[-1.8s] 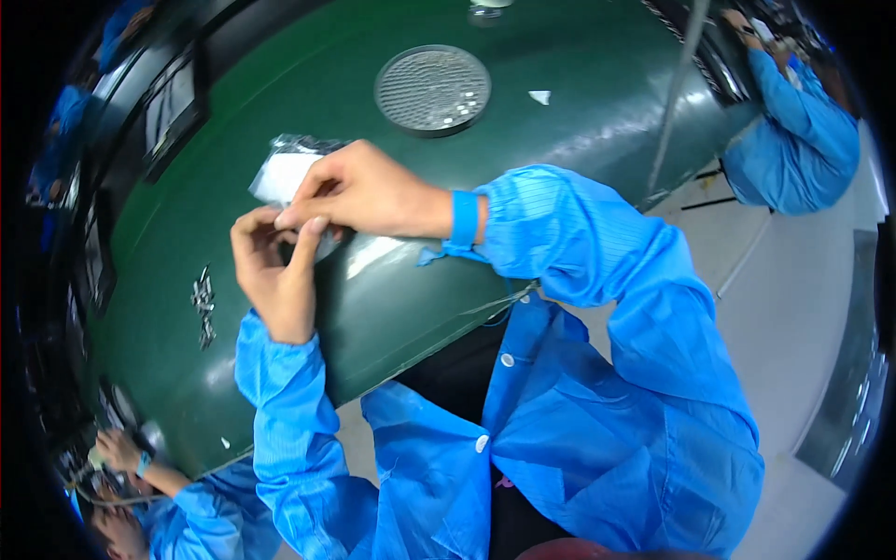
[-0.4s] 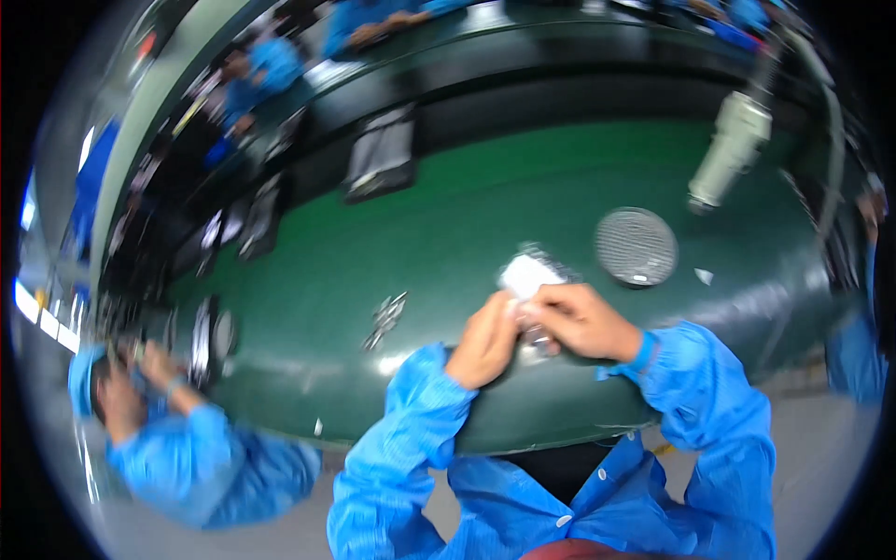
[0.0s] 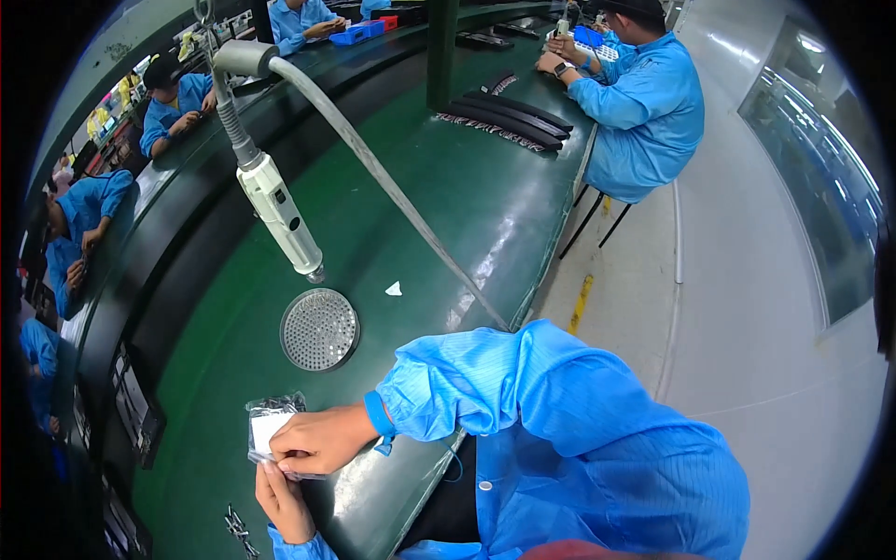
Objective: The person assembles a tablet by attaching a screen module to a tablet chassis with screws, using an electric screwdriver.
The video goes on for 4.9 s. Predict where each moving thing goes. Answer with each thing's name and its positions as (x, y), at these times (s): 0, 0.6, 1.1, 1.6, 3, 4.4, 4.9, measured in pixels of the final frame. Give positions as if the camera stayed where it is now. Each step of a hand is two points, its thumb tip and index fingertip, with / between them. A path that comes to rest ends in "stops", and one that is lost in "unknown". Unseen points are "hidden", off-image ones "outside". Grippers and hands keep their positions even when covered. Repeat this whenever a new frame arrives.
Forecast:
clear plastic bag of small parts: (274, 427) (282, 448) (279, 467) (263, 496) outside outside outside
left hand: (260, 462)/(282, 467) (265, 464)/(286, 478) (280, 469)/(281, 490) (261, 493)/(256, 515) outside outside outside
right hand: (285, 467)/(293, 461) (274, 449)/(287, 451) (291, 447)/(265, 441) (259, 459)/(242, 446) (270, 450)/(257, 445) stops

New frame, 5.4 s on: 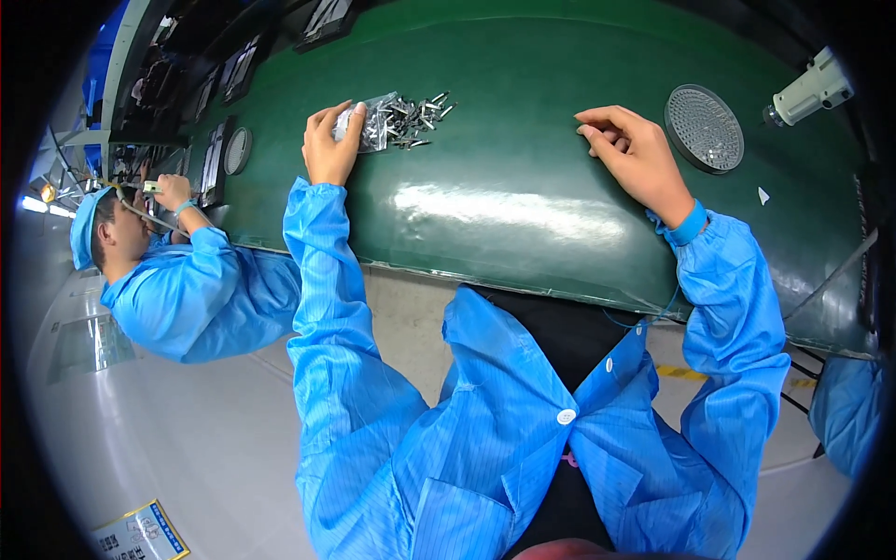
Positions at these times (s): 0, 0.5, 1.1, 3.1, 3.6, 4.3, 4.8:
white electric screwdriver: (809, 91) (809, 91) (778, 46) hidden hidden (839, 141) (833, 142)
left hand: (359, 110)/(348, 103) (339, 110)/(332, 103) (576, 103)/(591, 74) (484, 37)/(496, 4) (524, 59)/(515, 14) (583, 77)/(586, 46) (565, 98)/(535, 108)

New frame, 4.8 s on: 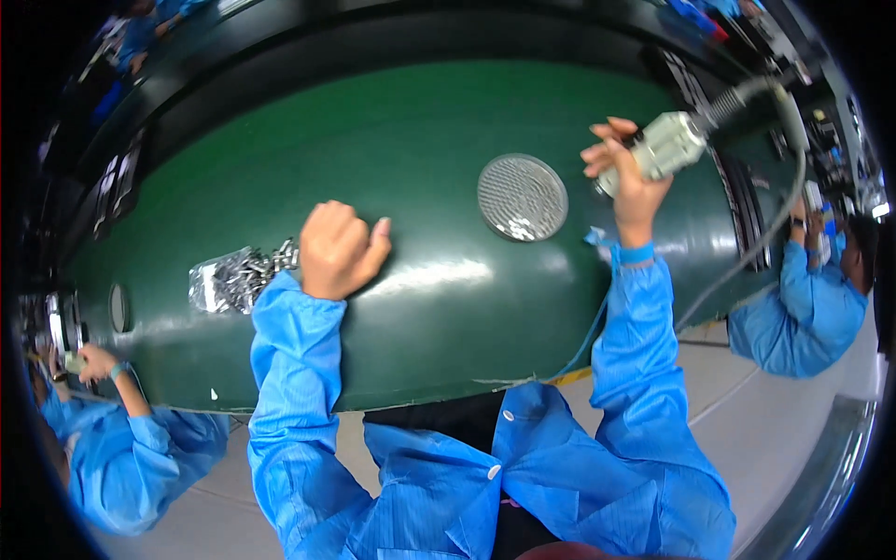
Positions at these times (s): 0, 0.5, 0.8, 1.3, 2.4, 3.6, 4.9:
white electric screwdriver: (655, 151) (678, 152) (652, 118) (641, 106) (623, 129) (623, 67) (626, 77)
left hand: (379, 223)/(355, 247) (448, 228)/(418, 254) (433, 159)/(419, 190) (432, 167)/(407, 202) (446, 169)/(416, 192) (427, 163)/(396, 190) (429, 174)/(398, 202)
right hand: (611, 137)/(611, 120) (637, 140)/(639, 118) (603, 108)/(601, 98) (598, 99)/(597, 91) (622, 87)/(618, 83) (593, 89)/(594, 87) (596, 94)/(600, 93)

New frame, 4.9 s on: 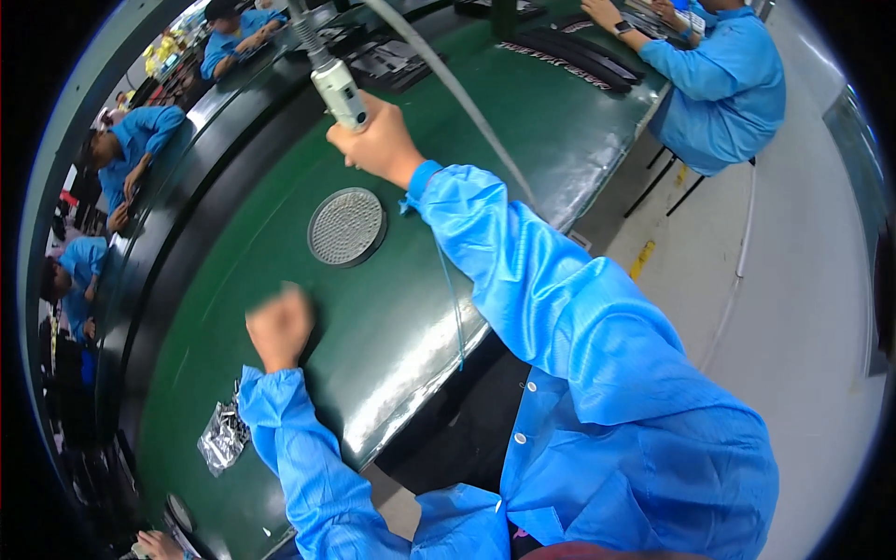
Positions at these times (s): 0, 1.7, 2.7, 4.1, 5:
white electric screwdriver: (340, 97) (383, 102) (381, 88) (369, 104) (307, 182)
black tablet chassis with silver panels: (388, 63) (218, 227) (320, 367) (343, 363) (343, 363)
left hand: (291, 287)/(288, 321) (150, 249)/(160, 247) (300, 387)/(294, 380) (224, 416)/(218, 410) (201, 401)/(193, 389)
right hand: (331, 131)/(340, 126) (355, 116)/(359, 107) (354, 116)/(355, 104) (340, 133)/(339, 127) (255, 163)/(253, 157)

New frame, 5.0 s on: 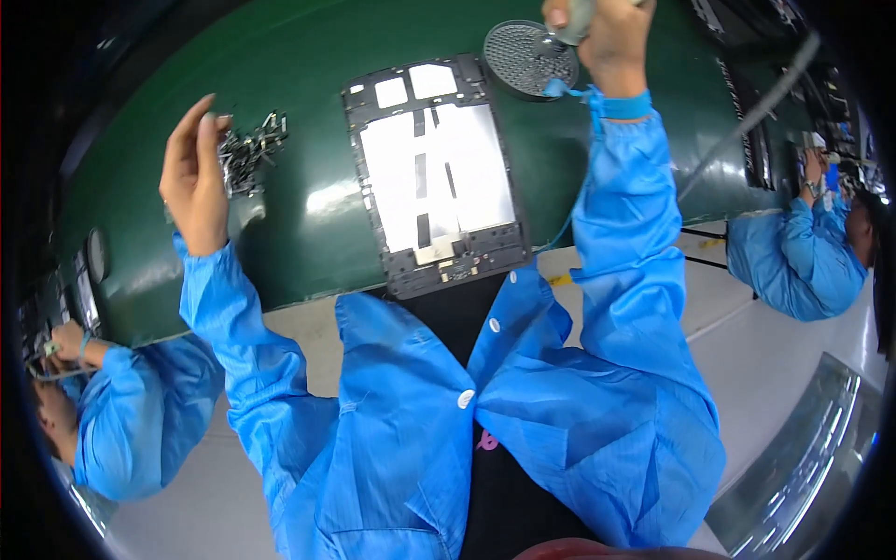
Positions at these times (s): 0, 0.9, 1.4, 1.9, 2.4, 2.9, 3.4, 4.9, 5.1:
white electric screwdriver: (585, 14) (585, 19) (601, 24) (589, 31) (569, 31) outside (360, 40) (334, 62) (335, 54)
small thin black flex part: (224, 116) (340, 40) (339, 39) (339, 39) (339, 39) (359, 79) (367, 76) hidden hidden
left hand: (211, 120)/(206, 101) (323, 52)/(322, 41) (325, 55)/(325, 44) unknown
right hand: outside outside outside outside outside outside outside (288, 3)/(295, 19) outside/(293, 15)

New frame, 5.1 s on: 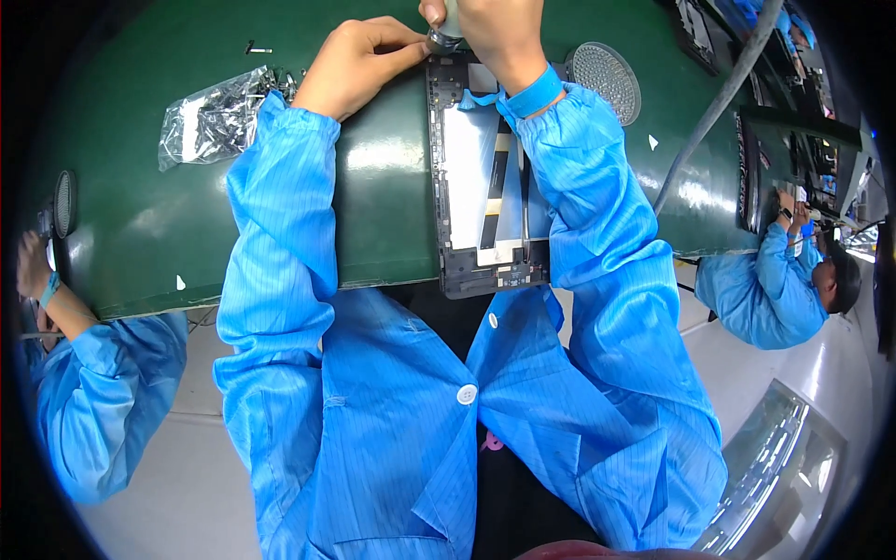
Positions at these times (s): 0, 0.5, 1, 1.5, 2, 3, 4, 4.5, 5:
white electric screwdriver: (448, 20) outside (728, 79) (653, 57) (656, 65) (685, 66) (691, 68) (725, 80) (716, 77)
black tablet chassis with silver panels: (497, 175) (497, 175) (484, 6) outside outside stops
left hand: (421, 50)/(420, 43) (482, 273)/(465, 199) (450, 90)/(427, 41) outside (531, 80)/(537, 64) (529, 81)/(534, 70) (521, 71)/(533, 56) outside outside
right hand: outside outside (695, 43)/(693, 21) (639, 15)/(625, 13) (639, 27)/(626, 25) (650, 37)/(638, 34) (657, 30)/(649, 22) (693, 54)/(696, 45) (703, 69)/(703, 58)

